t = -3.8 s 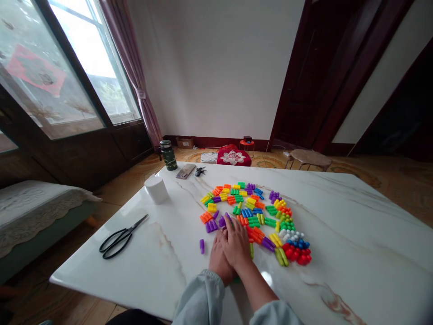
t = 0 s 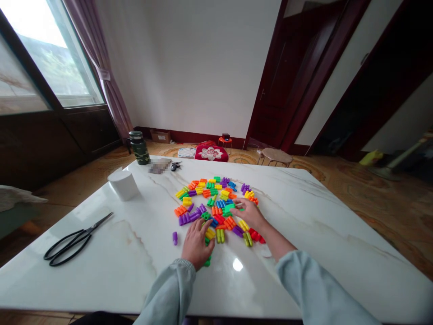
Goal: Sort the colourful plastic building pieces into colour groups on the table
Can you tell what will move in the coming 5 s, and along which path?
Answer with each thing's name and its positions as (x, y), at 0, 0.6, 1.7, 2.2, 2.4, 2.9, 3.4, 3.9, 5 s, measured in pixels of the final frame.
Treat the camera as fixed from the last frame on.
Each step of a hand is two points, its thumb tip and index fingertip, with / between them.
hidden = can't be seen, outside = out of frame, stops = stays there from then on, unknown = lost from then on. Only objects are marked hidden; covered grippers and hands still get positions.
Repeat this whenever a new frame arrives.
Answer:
right hand: (232, 209)/(232, 201) (243, 198)/(239, 197) (234, 198)/(236, 192) (243, 214)/(233, 213) (241, 221)/(231, 217) (219, 234)/(216, 232) (238, 241)/(242, 232) (227, 238)/(235, 225) (212, 229)/(220, 214)

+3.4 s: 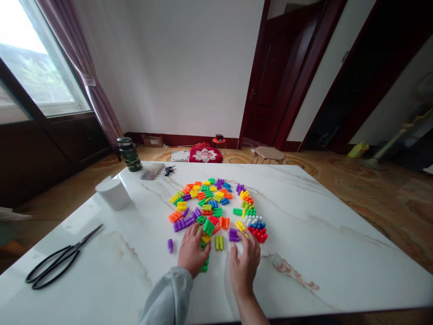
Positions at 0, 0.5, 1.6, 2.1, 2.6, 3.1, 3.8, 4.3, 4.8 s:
pile of colourful plastic building pieces: (213, 211) (213, 212) (213, 212) (212, 212) (210, 213) (210, 212) (201, 213) (198, 213) (192, 215)
left hand: (206, 241)/(206, 226) (207, 241)/(206, 225) (204, 242)/(206, 225) (203, 238)/(207, 226) (203, 233)/(200, 220) (214, 245)/(206, 220) (214, 242)/(203, 219) (211, 251)/(214, 226) (237, 251)/(242, 239)
right hand: (234, 243)/(237, 233) (223, 240)/(231, 226) (208, 232)/(215, 216) (216, 234)/(210, 225) (241, 223)/(239, 214) (220, 214)/(220, 203) (221, 193)/(214, 191) (217, 224)/(212, 216) (229, 186)/(234, 181)

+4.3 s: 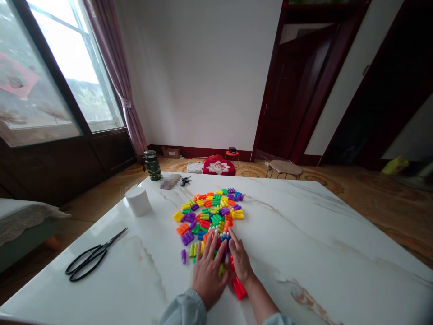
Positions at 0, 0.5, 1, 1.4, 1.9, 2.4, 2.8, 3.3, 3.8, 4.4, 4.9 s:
pile of colourful plastic building pieces: (212, 226) (205, 227) (203, 230) (193, 232) (190, 232) (192, 225) (192, 226) (196, 228) (193, 230) (193, 230) (201, 228)
left hand: (224, 267)/(227, 240) (251, 271)/(256, 258) (239, 256)/(233, 235) (225, 256)/(219, 232) (222, 254)/(218, 233) (245, 225)/(237, 206) (229, 191)/(223, 192) (234, 220)/(235, 210) (206, 287)/(208, 261) (155, 228)/(152, 222) (185, 212)/(188, 207)
right hand: (231, 239)/(226, 230) (243, 199)/(248, 195) (224, 195)/(222, 195) (215, 201)/(214, 199) (230, 228)/(230, 220) (257, 239)/(262, 229) (255, 240)/(261, 229) (255, 239)/(263, 229) (254, 239)/(263, 229) (224, 229)/(230, 220) (220, 208)/(218, 204)

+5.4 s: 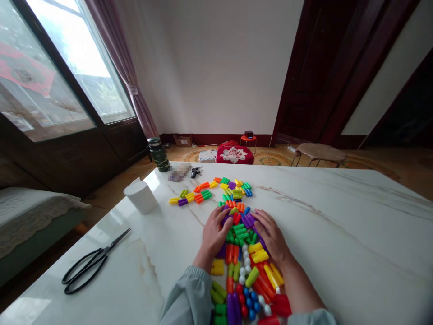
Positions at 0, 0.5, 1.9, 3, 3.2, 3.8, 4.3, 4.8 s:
pile of colourful plastic building pieces: (238, 246) (236, 237) (242, 240) (240, 246) (240, 244) (240, 244) (241, 253) (241, 262)
left hand: (231, 218)/(232, 211) (200, 195)/(196, 189) (261, 202)/(260, 199) (220, 213)/(211, 200) (219, 212)/(212, 199) (220, 213)/(213, 201) (211, 208)/(208, 200) outside/(226, 310)
right hand: (255, 220)/(251, 214) (256, 219)/(250, 215) (278, 208)/(274, 203) (283, 207)/(273, 207) (283, 207)/(280, 206) (255, 201)/(262, 195) (271, 213)/(274, 209) unknown

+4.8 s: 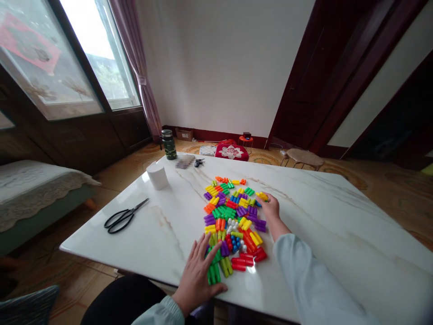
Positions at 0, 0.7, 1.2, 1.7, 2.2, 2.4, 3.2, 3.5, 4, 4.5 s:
pile of colourful plastic building pieces: (231, 220) (233, 218) (233, 217) (234, 214) (233, 215) (234, 215) (232, 209) (231, 210) (232, 215) (231, 215)
left hand: (223, 288)/(220, 244) (223, 257)/(226, 239) (229, 260)/(234, 241) (233, 250)/(242, 239) (233, 209)/(236, 192) (229, 227)/(231, 211) (233, 228)/(243, 222) (214, 209)/(206, 198) (215, 211)/(209, 200) (217, 212)/(210, 200)

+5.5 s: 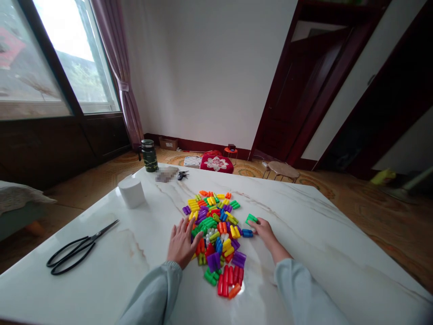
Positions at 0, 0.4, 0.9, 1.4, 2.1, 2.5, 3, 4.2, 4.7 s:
green plastic building piece: (252, 219) (246, 200) stops
green plastic building piece: (235, 205) (235, 205) (235, 205) (234, 209) (242, 219) (241, 218) (240, 212) (245, 207) (245, 207)
left hand: (200, 233)/(195, 218) (200, 233)/(195, 218) (200, 233)/(195, 218) (200, 233)/(195, 218) (199, 233)/(195, 218) (200, 232)/(195, 218) (200, 232)/(195, 219) (199, 232)/(194, 219) (228, 292)/(230, 263)
right hand: (248, 222)/(251, 225) (248, 204)/(246, 203) (249, 201)/(246, 201) (238, 212)/(232, 206) (242, 224)/(244, 217) (245, 211)/(250, 213) (238, 216)/(243, 213) (239, 222)/(239, 217) (246, 240)/(246, 229)

